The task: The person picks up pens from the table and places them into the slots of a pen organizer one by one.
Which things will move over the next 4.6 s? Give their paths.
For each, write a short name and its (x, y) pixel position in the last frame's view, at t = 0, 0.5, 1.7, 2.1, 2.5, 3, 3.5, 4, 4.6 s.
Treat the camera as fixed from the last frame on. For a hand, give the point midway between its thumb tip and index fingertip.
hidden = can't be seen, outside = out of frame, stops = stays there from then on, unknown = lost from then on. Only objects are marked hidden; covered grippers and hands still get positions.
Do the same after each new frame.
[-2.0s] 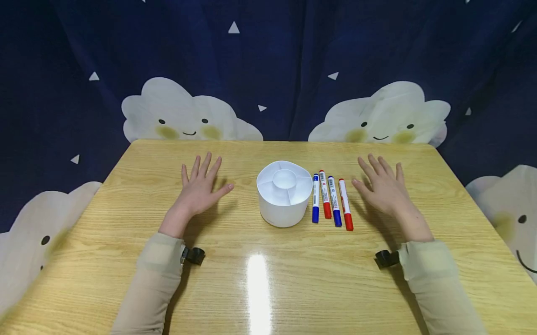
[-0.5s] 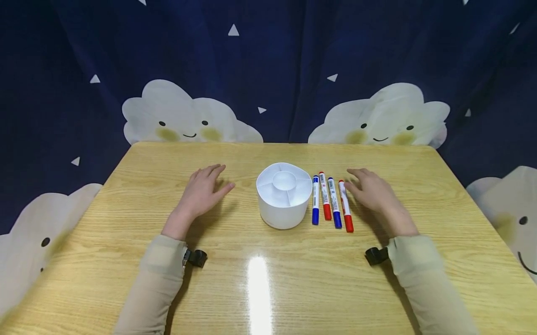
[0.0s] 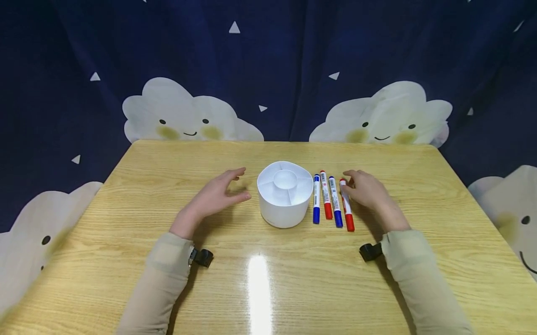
white marker with red cap: (347, 206) (347, 205) (350, 201) (346, 193) (342, 185) (339, 179) (336, 172) (331, 165) (325, 156)
left hand: (250, 181) (264, 183) (271, 183) stops
right hand: (345, 179) (343, 180) (343, 175) (340, 167) (337, 161) (335, 152) (333, 145) (329, 137) (325, 129)

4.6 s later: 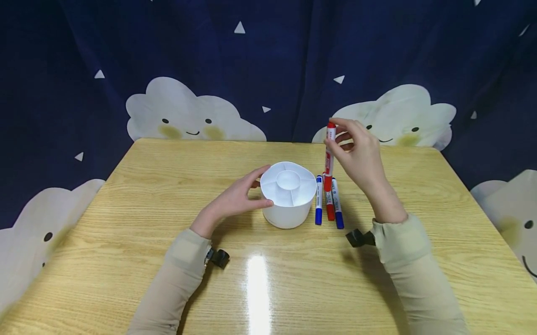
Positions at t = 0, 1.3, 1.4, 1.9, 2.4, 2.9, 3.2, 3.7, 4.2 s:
white marker with red cap: (329, 157) (318, 146) (316, 147) (314, 152) (311, 157) (308, 160) (307, 161) (306, 164) (304, 166)
right hand: (330, 130) (328, 123) (327, 125) (323, 130) (319, 137) (315, 144) (313, 148) (310, 153) (307, 156)

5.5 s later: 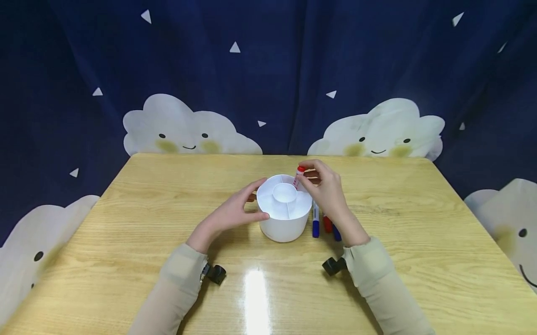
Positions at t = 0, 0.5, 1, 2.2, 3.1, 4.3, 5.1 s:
white marker with blue cap: (336, 234) (336, 234) (336, 234) (336, 234) (337, 217) (337, 208) (336, 197)
right hand: (300, 171) (300, 171) (307, 168) (327, 183) (331, 191) (336, 181) (339, 168)

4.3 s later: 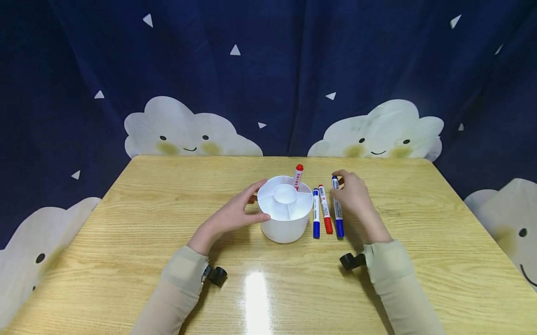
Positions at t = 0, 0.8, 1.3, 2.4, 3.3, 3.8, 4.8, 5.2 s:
white marker with blue cap: (337, 207) (336, 195) (334, 187) (330, 168) (307, 170) (303, 176) (295, 187) (293, 189)
right hand: (336, 182) (340, 168) (341, 161) (343, 145) (320, 149) (315, 155) (298, 173) (294, 179)

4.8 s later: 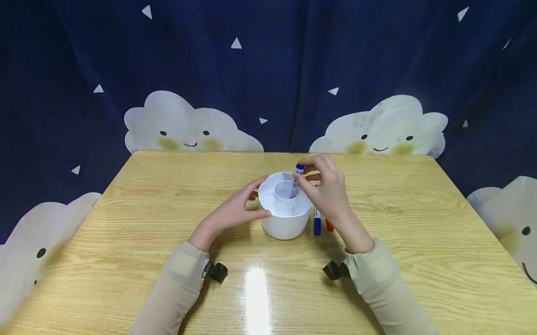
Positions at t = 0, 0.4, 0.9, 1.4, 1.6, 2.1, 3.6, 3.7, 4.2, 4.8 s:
white marker with blue cap: (296, 183) (294, 185) (293, 187) (281, 183) stops
white marker with red cap: (330, 224) (330, 224) (330, 224) (330, 224) (330, 224) (330, 224) (330, 224) (326, 207) (328, 209) (332, 205)
right hand: (299, 170) (296, 175) (294, 178) (302, 173) (308, 170) (323, 164) (325, 186) (326, 187) (326, 190) (330, 181)

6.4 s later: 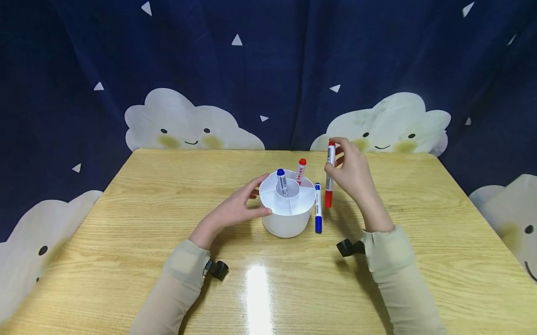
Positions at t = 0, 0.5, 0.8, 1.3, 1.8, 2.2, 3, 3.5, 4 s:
white marker with red cap: (330, 175) (325, 159) (321, 152) (315, 142) (304, 137) (292, 141) (284, 157) (281, 162) (276, 170)
right hand: (332, 152) (327, 137) (324, 130) (320, 121) (311, 117) (298, 121) (285, 143) (282, 155) (278, 163)

